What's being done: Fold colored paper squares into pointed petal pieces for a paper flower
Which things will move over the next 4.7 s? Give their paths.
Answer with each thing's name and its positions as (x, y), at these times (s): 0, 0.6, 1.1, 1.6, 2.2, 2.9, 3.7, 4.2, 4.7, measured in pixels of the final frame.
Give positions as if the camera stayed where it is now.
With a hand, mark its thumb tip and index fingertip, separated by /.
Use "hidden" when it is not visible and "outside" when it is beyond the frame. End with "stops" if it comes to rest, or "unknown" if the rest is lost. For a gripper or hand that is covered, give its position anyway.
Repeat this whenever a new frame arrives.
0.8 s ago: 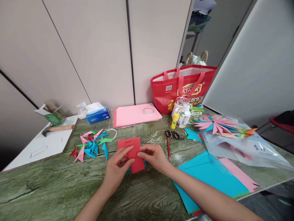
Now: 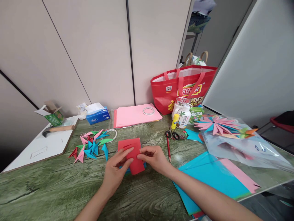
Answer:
red paper square: (135, 159) (135, 159) (135, 159) (134, 161) (135, 161) (135, 158) (134, 164) (133, 166) (133, 167)
left hand: (132, 159)/(132, 149) (132, 160)/(134, 151) (133, 156)/(129, 144) (136, 158)/(137, 161) (140, 166)/(139, 161) (137, 160)/(134, 154) (132, 157)/(132, 155) (131, 156)/(127, 162) (128, 153)/(128, 159)
right hand: (137, 157)/(138, 158) (137, 157)/(138, 158) (139, 155)/(138, 154) (138, 159)/(138, 157) (137, 158)/(139, 156) (139, 156)/(140, 154) (137, 162)/(139, 158) (137, 164)/(139, 159) (136, 165)/(139, 160)

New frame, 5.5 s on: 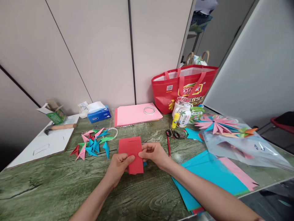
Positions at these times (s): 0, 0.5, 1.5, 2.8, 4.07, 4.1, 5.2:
red paper square: (135, 158) (137, 152) (137, 152) (133, 159) (135, 155) (135, 155) (133, 150)
left hand: (136, 156)/(132, 167) (138, 158)/(142, 162) (133, 156)/(128, 167) (130, 159)/(122, 170) (132, 154)/(134, 152) (132, 154)/(134, 154) (130, 152)/(127, 143)
right hand: (139, 155)/(140, 151) (141, 151)/(142, 146) (139, 152)/(140, 143) (142, 146)/(139, 144) (142, 147)/(140, 149) (142, 147)/(140, 149) (139, 158)/(136, 141)

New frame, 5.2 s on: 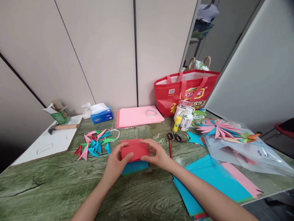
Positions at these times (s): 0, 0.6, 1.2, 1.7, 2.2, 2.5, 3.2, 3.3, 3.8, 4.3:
left hand: (133, 153)/(130, 145) (131, 152)/(133, 150) (125, 148)/(123, 136) (135, 163)/(140, 157) (137, 158)/(128, 138) (137, 157)/(119, 136) (137, 156)/(136, 149) (137, 157)/(136, 150) stops
right hand: (141, 160)/(139, 143) (142, 159)/(145, 134) (144, 154)/(140, 149) (146, 152)/(141, 142) (144, 155)/(139, 145) (138, 165)/(139, 146) (138, 162)/(140, 147) (139, 163)/(139, 150) (138, 164)/(139, 153) (138, 162)/(142, 145)

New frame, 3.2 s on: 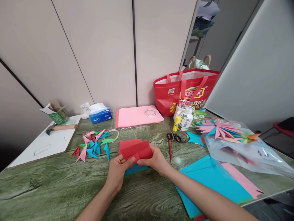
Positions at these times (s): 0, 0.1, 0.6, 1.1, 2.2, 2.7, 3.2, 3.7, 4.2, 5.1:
red paper square: (137, 152) (137, 153) (137, 152) (136, 153) (130, 149) (136, 149) (137, 147) (133, 149) (131, 146) (138, 147)
left hand: (136, 157)/(135, 150) (136, 158)/(135, 151) (136, 158)/(136, 154) (136, 158)/(134, 153) (130, 153)/(126, 146) (136, 159)/(131, 149) (133, 157)/(130, 142) (128, 151)/(119, 142) (128, 151)/(126, 146) (138, 161)/(136, 149)
right hand: (137, 164)/(139, 148) (138, 164)/(138, 150) (138, 165)/(138, 153) (137, 163)/(141, 145) (139, 160)/(143, 139) (138, 159)/(142, 144) (140, 156)/(143, 143) (141, 153)/(147, 151) (142, 154)/(136, 149) (139, 156)/(146, 151)

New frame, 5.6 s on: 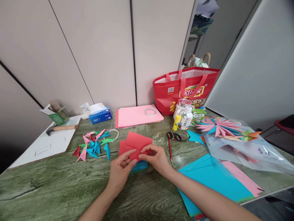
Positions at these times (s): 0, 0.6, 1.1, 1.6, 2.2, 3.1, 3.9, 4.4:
red paper square: (137, 146) (137, 146) (137, 147) (136, 146) (136, 146) (138, 151) stops
left hand: (139, 160)/(137, 150) (139, 161)/(139, 155) (138, 161)/(137, 153) (137, 159)/(135, 151) (138, 161)/(137, 152) (131, 158)/(133, 150) (132, 155)/(133, 147) (131, 155)/(132, 146)
right hand: (138, 157)/(142, 154) (138, 158)/(140, 155) (139, 160)/(141, 154) (142, 157)/(143, 146) (139, 160)/(144, 147) (149, 144)/(146, 145) (140, 160)/(136, 156) (139, 168)/(138, 159)

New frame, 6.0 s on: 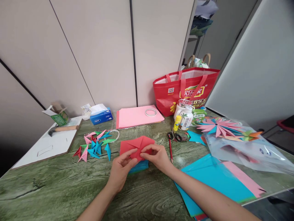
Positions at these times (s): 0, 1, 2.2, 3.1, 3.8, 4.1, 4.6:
left hand: (137, 158)/(137, 149) (138, 160)/(138, 153) (130, 152)/(128, 140) (133, 155)/(132, 143) (136, 159)/(134, 145) stops
right hand: (140, 155)/(141, 154) (142, 157)/(143, 152) (142, 151)/(140, 149) (141, 164)/(138, 155) (140, 155)/(143, 154) stops

